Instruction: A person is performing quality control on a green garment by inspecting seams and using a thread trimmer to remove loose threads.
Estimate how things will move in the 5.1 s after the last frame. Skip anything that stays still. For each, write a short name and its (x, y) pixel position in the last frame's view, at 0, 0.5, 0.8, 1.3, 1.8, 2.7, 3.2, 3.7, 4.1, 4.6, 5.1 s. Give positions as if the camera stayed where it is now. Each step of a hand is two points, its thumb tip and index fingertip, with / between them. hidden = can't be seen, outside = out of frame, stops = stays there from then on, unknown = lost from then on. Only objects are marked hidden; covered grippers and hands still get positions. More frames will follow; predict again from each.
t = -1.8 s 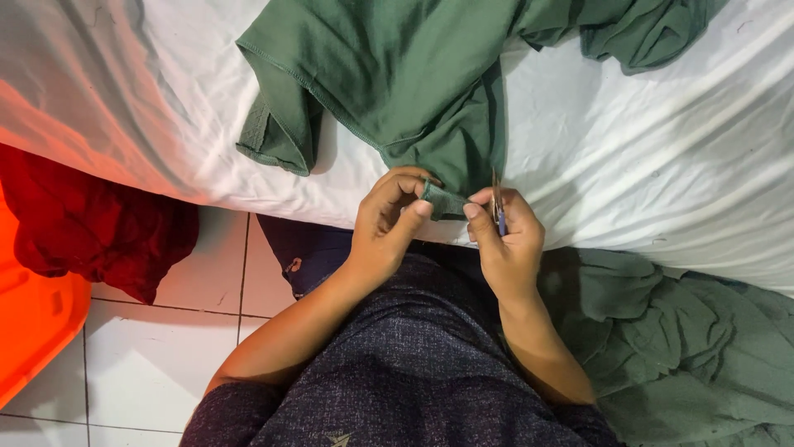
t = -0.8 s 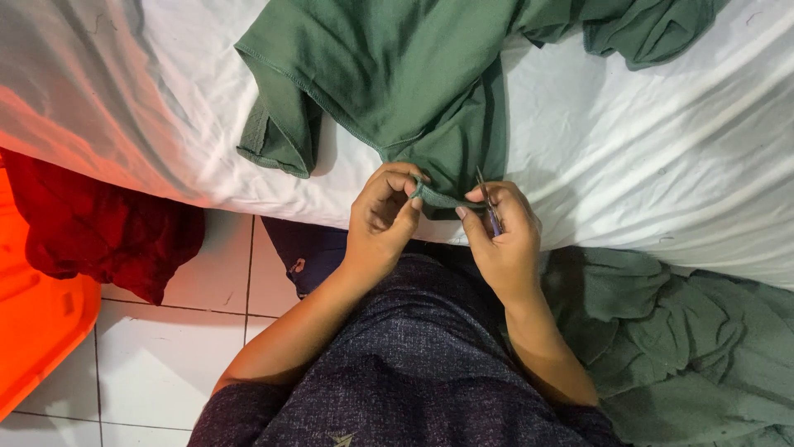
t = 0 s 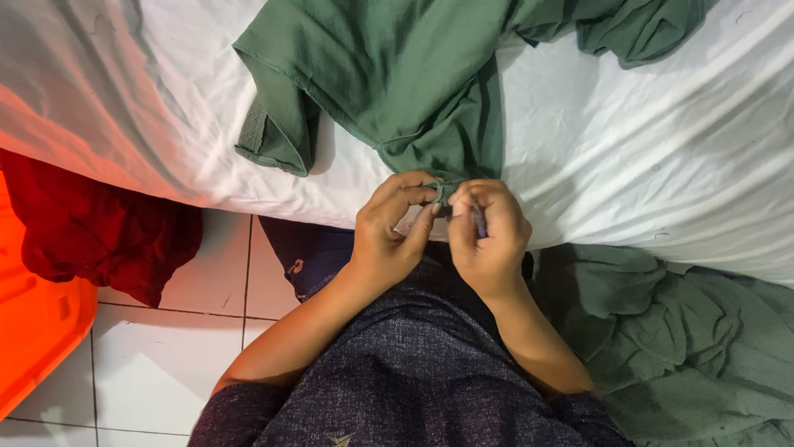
purple-handled thread trimmer: (478, 216) (470, 207) (467, 205) (463, 211) (452, 207) (498, 201) (501, 198) (509, 186) (500, 187) (467, 210) (467, 198)
left hand: (434, 202)/(437, 195) (437, 201)/(439, 200) (445, 207)/(439, 197) (445, 207)/(434, 183) (441, 203)/(437, 189) (407, 186)/(394, 174) (383, 178)/(388, 164) (402, 180)/(406, 172) (405, 185)/(400, 169) (401, 195)/(399, 174) (400, 195)/(401, 160)
right hand: (463, 193)/(461, 201) (461, 191)/(458, 201) (459, 197)/(453, 205) (448, 200)/(450, 202) (449, 198)/(449, 203) (462, 197)/(490, 187) (483, 195)/(482, 192) (491, 184)/(488, 184) (487, 184)/(487, 185) (444, 192)/(450, 192) (449, 193)/(447, 190)

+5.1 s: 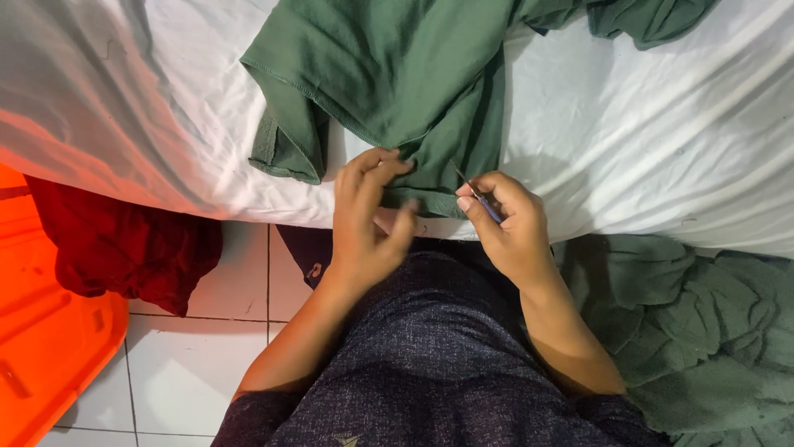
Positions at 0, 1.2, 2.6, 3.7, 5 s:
green shirt: (413, 68) (419, 62) outside (479, 43) (487, 34)
purple-handled thread trimmer: (481, 199) (531, 228) (534, 37) (519, 119) (543, 126)
left hand: (413, 200)/(412, 166) (369, 179)/(376, 176) (277, 146)/(303, 111) (296, 156)/(241, 108) (406, 141)/(403, 137)
right hand: (462, 194)/(460, 192) (521, 217)/(520, 208) (531, 43)/(538, 19) (500, 118)/(504, 120) (532, 133)/(556, 110)

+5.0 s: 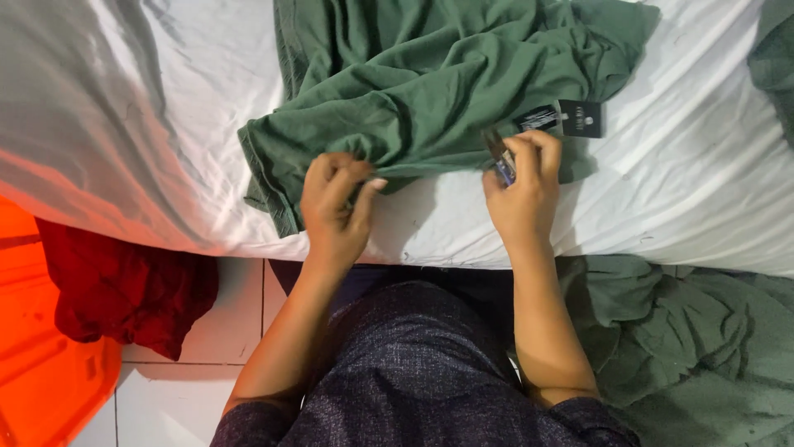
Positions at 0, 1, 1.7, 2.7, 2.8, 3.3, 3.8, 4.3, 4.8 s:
green shirt: (440, 87) (441, 12) (430, 93) stops
purple-handled thread trimmer: (500, 159) hidden (521, 189) (463, 159) (445, 153) (519, 230) (475, 202) (466, 223) (537, 193)
left hand: (377, 173)/(374, 170) outside (311, 177)/(308, 164) (416, 192)/(430, 185) (415, 191)/(429, 186) (412, 181)/(419, 183) (402, 176)/(406, 176) (423, 191)/(425, 189) (426, 200)/(445, 186)

